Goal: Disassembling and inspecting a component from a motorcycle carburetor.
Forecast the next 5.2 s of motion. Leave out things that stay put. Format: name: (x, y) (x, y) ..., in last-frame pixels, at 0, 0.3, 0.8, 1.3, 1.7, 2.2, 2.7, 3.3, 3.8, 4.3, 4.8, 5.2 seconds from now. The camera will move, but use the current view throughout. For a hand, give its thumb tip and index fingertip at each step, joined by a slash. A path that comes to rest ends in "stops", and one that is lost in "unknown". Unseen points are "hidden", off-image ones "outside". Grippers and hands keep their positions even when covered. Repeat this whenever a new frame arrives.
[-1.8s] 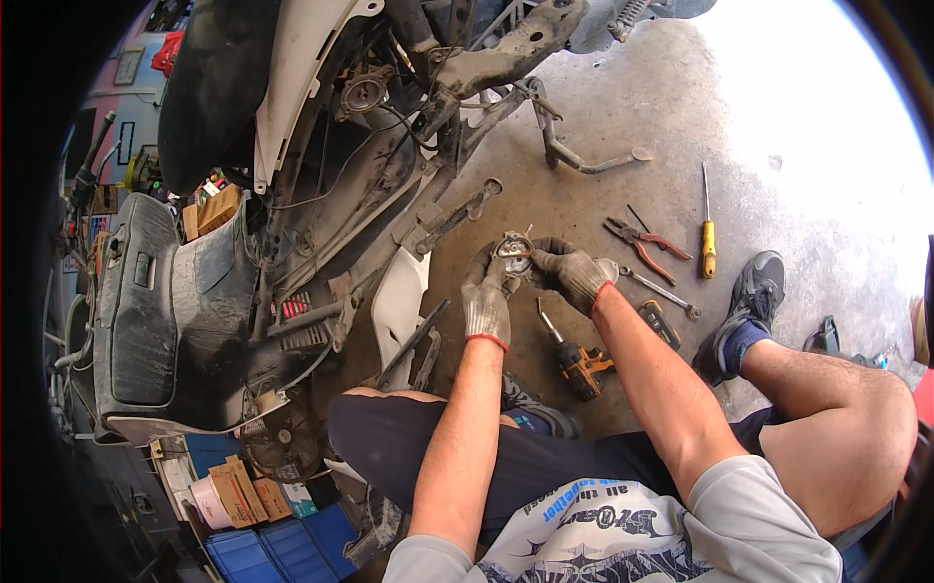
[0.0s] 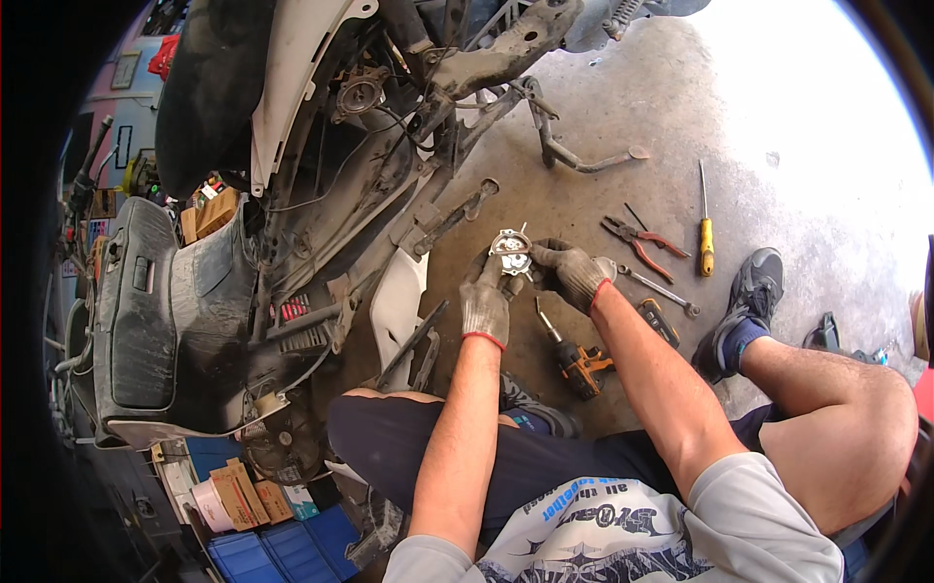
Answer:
round metal carburetor housing: (511, 252) (505, 256) (505, 253) (510, 250) (508, 250) (508, 250) (506, 251) (508, 252) (504, 245) (536, 245) (539, 251) (536, 258)
left hand: (496, 253)/(501, 246) (486, 256)/(498, 252) (490, 254)/(496, 247) (500, 254)/(498, 242) (497, 254)/(497, 242) (496, 253)/(498, 243) (494, 255)/(495, 243) (497, 254)/(499, 242) (502, 257)/(495, 242) (533, 265)/(516, 245) (527, 267)/(510, 243) (518, 263)/(510, 245)
right hand: (533, 247)/(526, 251) (527, 246)/(522, 255) (525, 244)/(520, 252) (530, 243)/(521, 244) (529, 243)/(521, 244) (529, 242)/(521, 246) (527, 243)/(520, 245) (528, 244)/(520, 246) (522, 242)/(510, 242) (550, 231)/(528, 231) (555, 230)/(528, 236) (550, 232)/(522, 240)

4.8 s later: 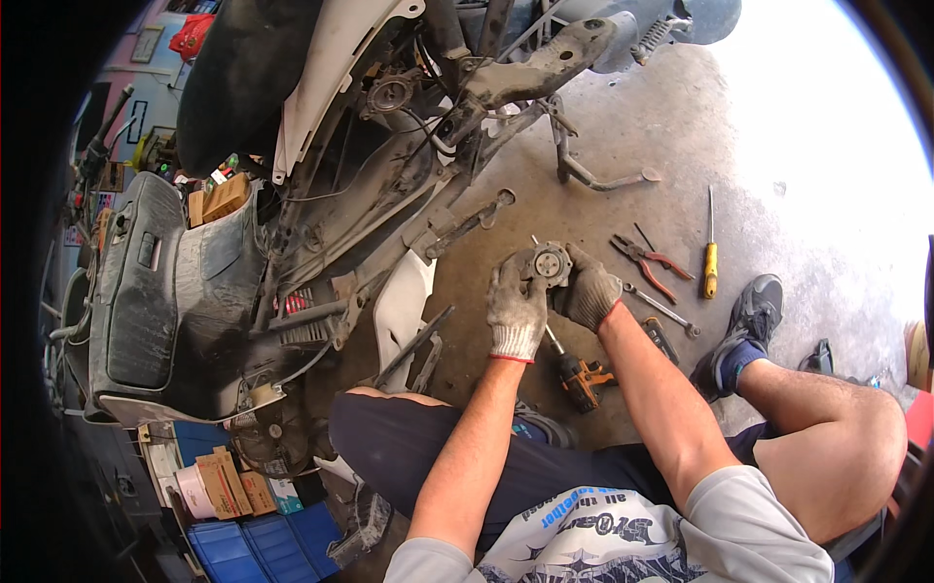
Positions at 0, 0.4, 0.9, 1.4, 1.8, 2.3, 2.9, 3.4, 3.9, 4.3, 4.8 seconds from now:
round metal carburetor housing: (550, 264) (547, 271) (547, 274) (547, 277) (545, 281) (538, 289) (542, 286) (539, 291) (539, 293) (539, 291) (540, 285)
round diaphragm with pale center disc: (547, 264) (544, 271) (544, 274) (543, 277) (540, 281) stops
left hand: (538, 278)/(522, 254) (530, 274)/(523, 256) (521, 271)/(519, 258) (535, 273)/(533, 253) (537, 273)/(535, 262) (531, 274)/(522, 268) (535, 275)/(531, 264) (535, 274)/(527, 273) (527, 272)/(520, 269) stops
right hand: (567, 244)/(540, 249) (562, 246)/(534, 252) (558, 248)/(531, 257) (554, 250)/(528, 263) (554, 249)/(528, 268) (541, 262)/(528, 279) (548, 253)/(532, 278) (545, 259)/(531, 284) (544, 258)/(527, 282) (544, 259)/(535, 280) (549, 254)/(534, 276)

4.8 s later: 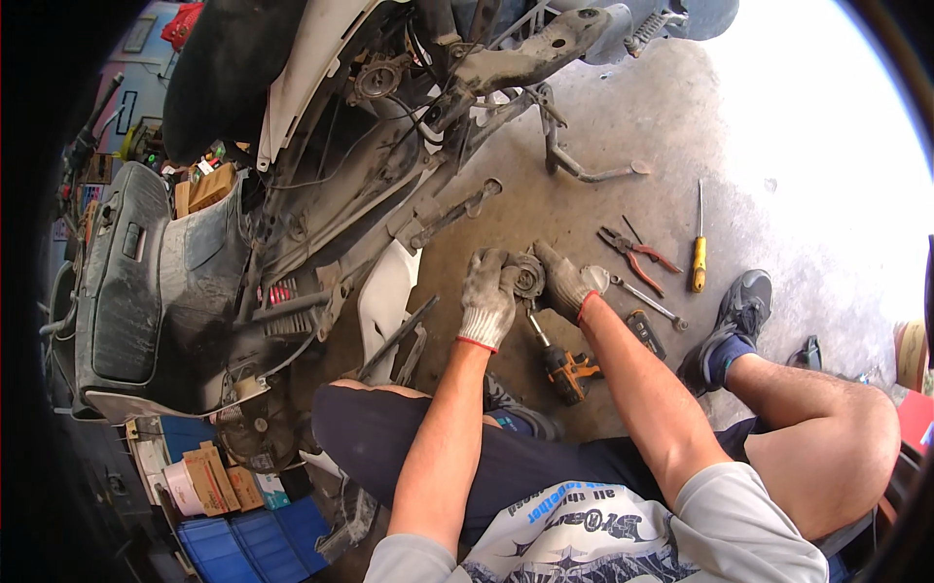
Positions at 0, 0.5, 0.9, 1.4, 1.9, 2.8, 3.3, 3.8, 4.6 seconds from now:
left hand: (512, 266)/(505, 259) (505, 267)/(500, 263) (508, 268)/(502, 263) (538, 285)/(512, 250) (525, 278)/(507, 251) (514, 275)/(496, 252) stops
right hand: (536, 244)/(520, 266) (538, 241)/(519, 266) (536, 242)/(518, 270) (539, 243)/(516, 259) (544, 244)/(519, 260) (551, 238)/(523, 257) stops

